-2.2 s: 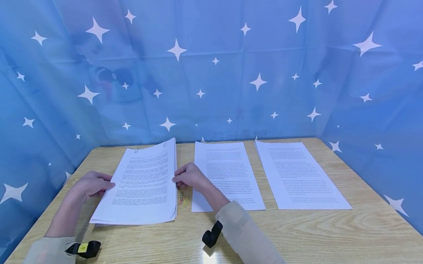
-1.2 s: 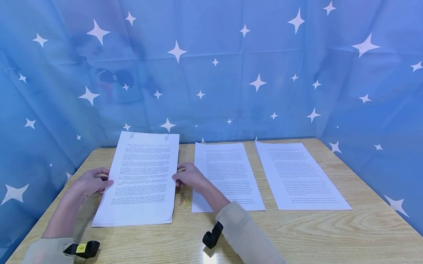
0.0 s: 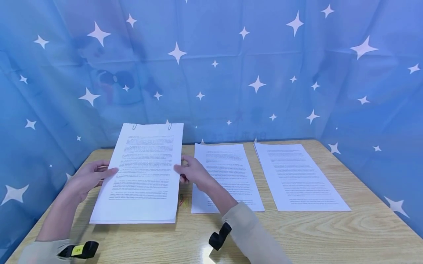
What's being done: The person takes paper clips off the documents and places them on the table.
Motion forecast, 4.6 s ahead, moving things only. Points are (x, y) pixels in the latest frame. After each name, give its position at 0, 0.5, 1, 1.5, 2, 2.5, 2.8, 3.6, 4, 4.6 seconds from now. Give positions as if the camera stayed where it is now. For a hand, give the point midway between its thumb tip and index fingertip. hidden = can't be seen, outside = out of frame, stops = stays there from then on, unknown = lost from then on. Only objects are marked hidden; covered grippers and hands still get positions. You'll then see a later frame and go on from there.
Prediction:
stack of printed white papers: (143, 170) (157, 168) (175, 166) (196, 166) (216, 166) (228, 166) (230, 170) (228, 178) (229, 181) (230, 183)
green paper clip: (134, 127) (141, 122) (154, 118) (169, 117) (188, 116) (201, 115) (205, 119) (200, 128) (198, 132) (200, 134)
green paper clip: (170, 127) (179, 121) (193, 116) (210, 115) (231, 114) (246, 114) (250, 119) (246, 125) (245, 127) (245, 129)
left hand: (122, 168) (135, 168) (153, 167) (174, 168) (193, 171) (206, 171) (207, 174) (201, 154) (203, 142) (205, 135)
right hand: (178, 165) (192, 162) (210, 159) (230, 157) (248, 156) (260, 153) (262, 158) (259, 165) stops

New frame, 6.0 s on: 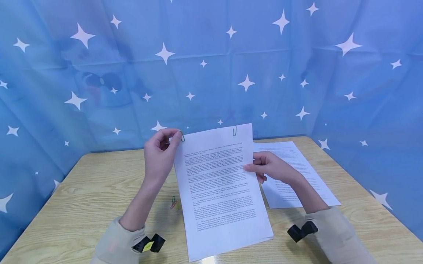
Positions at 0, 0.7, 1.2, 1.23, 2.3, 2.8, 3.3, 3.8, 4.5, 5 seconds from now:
green paper clip: (182, 136) (168, 133) (166, 147) (166, 148) (167, 180) (168, 191) (167, 198) stops
left hand: (185, 134) (172, 131) (170, 144) (170, 145) (171, 178) (172, 191) (171, 196) (172, 193) (183, 170) (181, 147)

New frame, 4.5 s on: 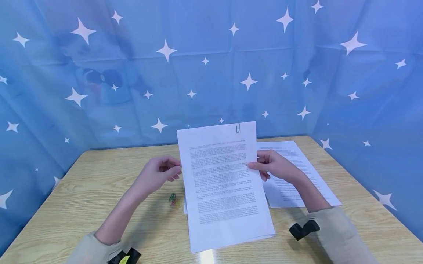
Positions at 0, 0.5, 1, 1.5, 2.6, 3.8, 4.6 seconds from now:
stack of printed white papers: (222, 182) (220, 180) (220, 180) (217, 182) (216, 187) stops
green paper clip: (238, 128) (239, 127) (238, 127) (234, 129) (231, 135) stops
left hand: (185, 169) (183, 145) (186, 129) (207, 130) (236, 132) (238, 136) (236, 133)

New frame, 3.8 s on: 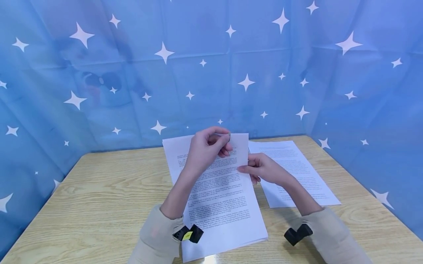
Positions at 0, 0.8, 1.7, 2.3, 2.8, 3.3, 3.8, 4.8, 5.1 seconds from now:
stack of printed white papers: (213, 190) (214, 188) (217, 183) (218, 182) (219, 181) (219, 181) (219, 182) (221, 177) (223, 169)
green paper clip: (229, 138) (228, 135) (204, 155) (184, 171) (175, 185) (173, 193) (177, 196) stops
left hand: (235, 136) (233, 133) (210, 153) (190, 170) (180, 183) (177, 192) (177, 188) (197, 173) (196, 175)
right hand: (243, 168) (243, 168) (247, 165) (249, 165) (249, 164) (249, 165) (250, 165) (252, 161) (254, 154)

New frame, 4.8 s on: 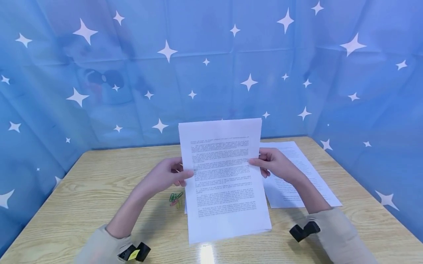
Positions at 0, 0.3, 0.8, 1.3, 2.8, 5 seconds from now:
stack of printed white papers: (223, 177) (226, 169) (220, 162) (204, 157) (148, 164) hidden
left hand: (199, 172) (198, 174) (192, 165) (178, 160) (124, 157) unknown
right hand: (255, 162) (257, 155) (256, 151) (243, 153) (189, 162) unknown

